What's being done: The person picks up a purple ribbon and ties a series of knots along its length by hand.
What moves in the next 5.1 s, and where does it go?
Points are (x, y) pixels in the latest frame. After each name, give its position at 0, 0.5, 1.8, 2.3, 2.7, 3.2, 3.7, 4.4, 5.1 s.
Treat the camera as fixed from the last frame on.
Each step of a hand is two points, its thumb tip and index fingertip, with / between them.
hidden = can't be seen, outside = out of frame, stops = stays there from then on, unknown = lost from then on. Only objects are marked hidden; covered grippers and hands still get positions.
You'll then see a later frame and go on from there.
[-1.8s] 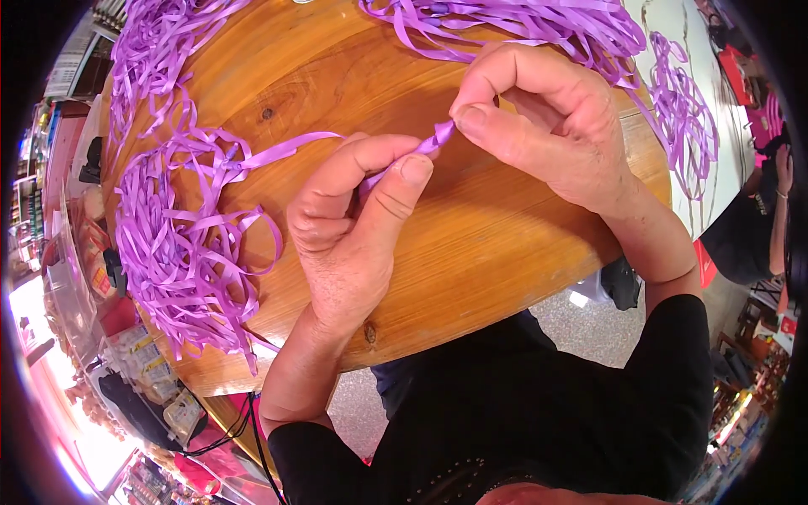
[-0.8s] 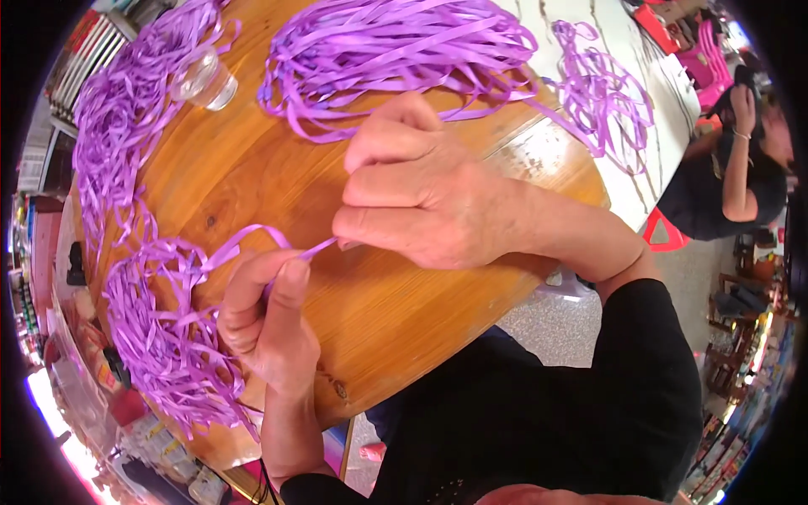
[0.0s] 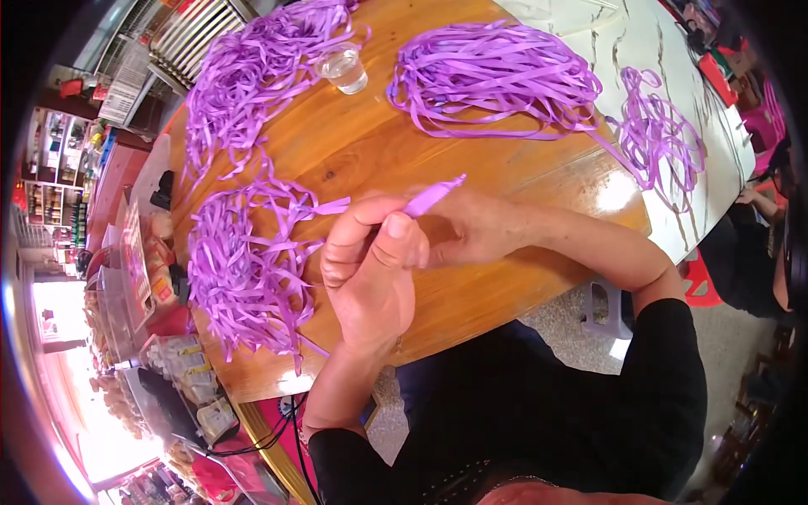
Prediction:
purple ribbon with small clasp ends: (422, 205) (414, 223) (404, 205) (386, 233) (372, 232) (424, 209) (377, 203) (358, 217) (381, 192)
left hand: (394, 226)/(396, 202) (346, 272)/(354, 242) (341, 221)/(344, 221) (355, 198)/(350, 181) (334, 207)/(332, 195) (421, 211)/(418, 194) (369, 194)/(369, 195) (330, 190)/(333, 190) (374, 196)/(369, 191)
right hand: (419, 267)/(382, 224) (498, 208)/(499, 203) (490, 197)/(495, 183) (486, 178)/(481, 166) (452, 244)/(446, 221) (445, 209)/(443, 205) (333, 53)/(332, 48) (327, 103)/(322, 98) (404, 185)/(399, 179)

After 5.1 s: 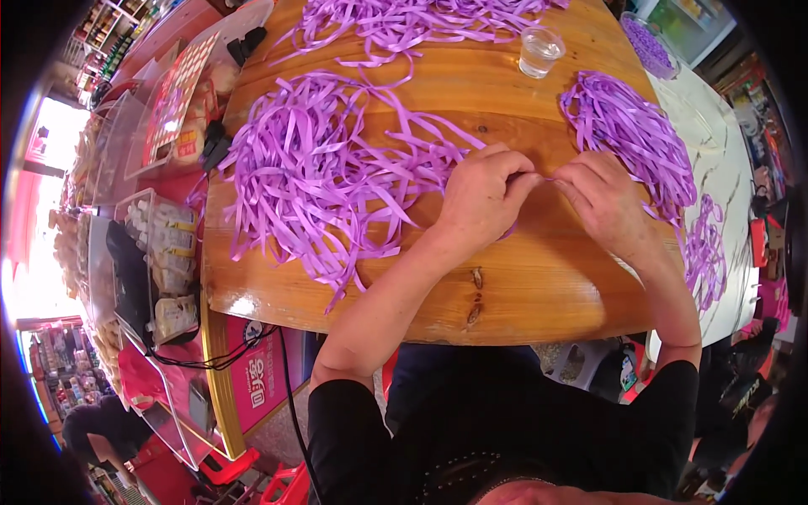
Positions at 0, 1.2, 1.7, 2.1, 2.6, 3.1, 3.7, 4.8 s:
purple ribbon with small clasp ends: (540, 178) (531, 157) (537, 167) (535, 175) (515, 215) (517, 210) (539, 175) (539, 173)
right hand: (566, 186)/(566, 179) (547, 180)/(539, 153) (544, 184)/(544, 160) (547, 187)/(538, 168) (552, 198)/(534, 172) (552, 182)/(555, 164) (555, 172)/(547, 177) (556, 179)/(558, 174)

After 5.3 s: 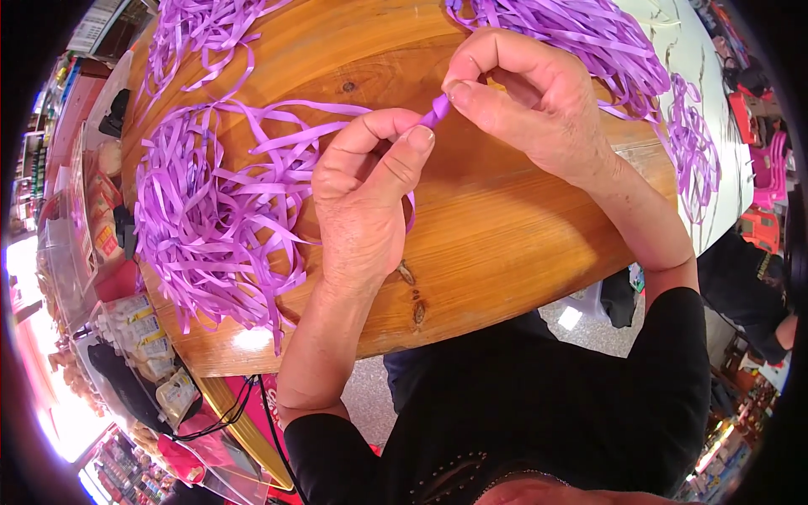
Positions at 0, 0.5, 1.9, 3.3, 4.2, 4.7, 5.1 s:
purple ribbon with small clasp ends: (433, 115) (425, 115) (423, 117) (453, 93) (396, 146) (407, 149) (399, 216)
left hand: (416, 134)/(415, 116) (407, 135)/(408, 122) (405, 134)/(407, 121) (411, 124)/(427, 123) (179, 199)/(194, 176) (171, 209)/(185, 188) (324, 218)/(361, 208)
right hand: (459, 95)/(457, 89) (458, 97)/(442, 65) (463, 91)/(452, 56) (640, 7)/outside (560, 126)/(538, 103) (566, 135)/(546, 111) (503, 232)/(484, 167)

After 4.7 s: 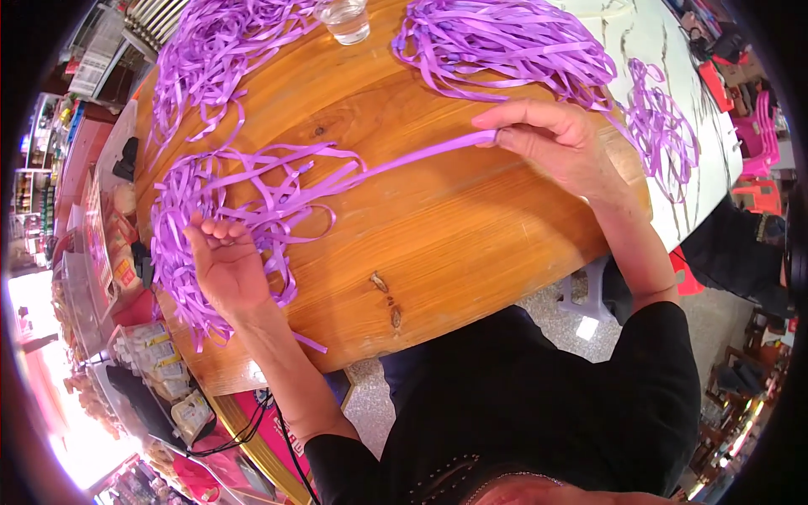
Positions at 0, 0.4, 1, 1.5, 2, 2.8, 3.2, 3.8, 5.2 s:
purple ribbon with small clasp ends: (366, 174) (358, 226) (389, 264) (425, 234) (494, 205) (494, 194) (477, 166) (438, 232) (429, 254)
left hand: (187, 235)/(198, 218) (301, 231)/(329, 223) (357, 284)/(349, 283) (236, 322)/(235, 321) (217, 338)/(220, 334) (201, 340)/(209, 335) (167, 333)/(168, 310) (254, 247)/(275, 227) (432, 269)/(423, 258)
right hand: (503, 141)/(481, 123) (435, 227)/(396, 176) (457, 240)/(453, 230) (590, 168)/(594, 160) (643, 149)/(644, 145) (678, 121)/(675, 110) (665, 108)/(657, 98) (645, 75)/(632, 56) (449, 254)/(442, 238)

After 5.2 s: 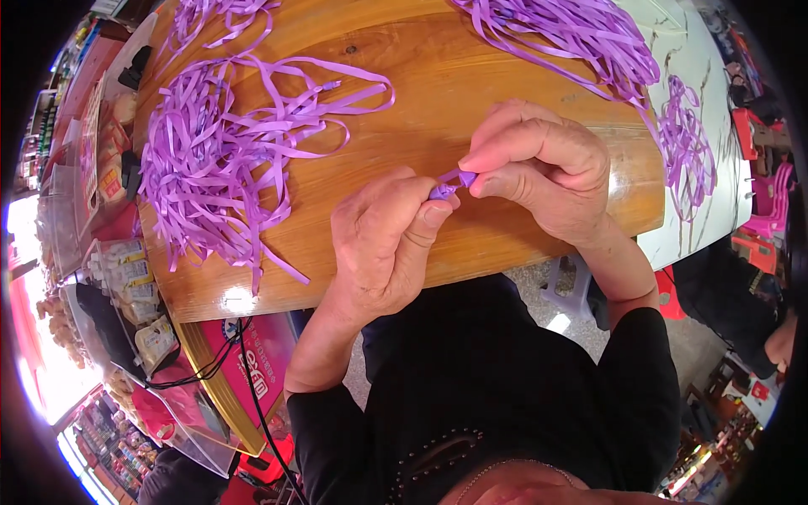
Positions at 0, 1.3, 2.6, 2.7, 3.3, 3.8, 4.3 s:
purple ribbon with small clasp ends: (452, 184) (453, 193) (458, 208) (460, 205) (470, 211) (475, 202) (511, 142)
left hand: (451, 202)/(443, 189) (453, 211)/(446, 191) (461, 222)/(455, 211) (464, 218)/(461, 208) (474, 240)/(456, 216) (472, 232)/(463, 213) (469, 222)/(457, 210)
right hand: (474, 189)/(472, 167) (465, 202)/(465, 172) (468, 226)/(464, 193) (468, 225)/(466, 191) (471, 237)/(475, 208) (473, 228)/(487, 213) (469, 205)/(488, 216)

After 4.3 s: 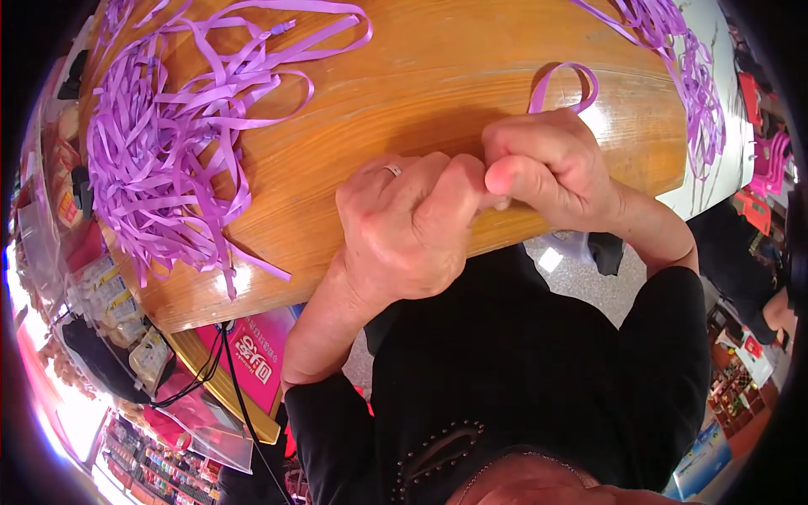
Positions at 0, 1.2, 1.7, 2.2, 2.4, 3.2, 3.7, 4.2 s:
purple ribbon with small clasp ends: (543, 91) (486, 165) (490, 159) (487, 158) (487, 157) (512, 191) (480, 143) (483, 170)
left hand: (484, 191)/(471, 179) (490, 177)/(472, 156) (482, 173)/(472, 147) (480, 175)/(468, 147) (473, 172)/(465, 143) (471, 162)/(471, 139) (466, 160)/(457, 135) (478, 181)/(471, 152)
right hand: (496, 182)/(511, 186) (503, 180)/(495, 137) (503, 183)/(496, 133) (502, 175)/(497, 132) (501, 169)/(496, 126) (507, 166)/(500, 124) (499, 177)/(482, 104) (517, 183)/(503, 140)

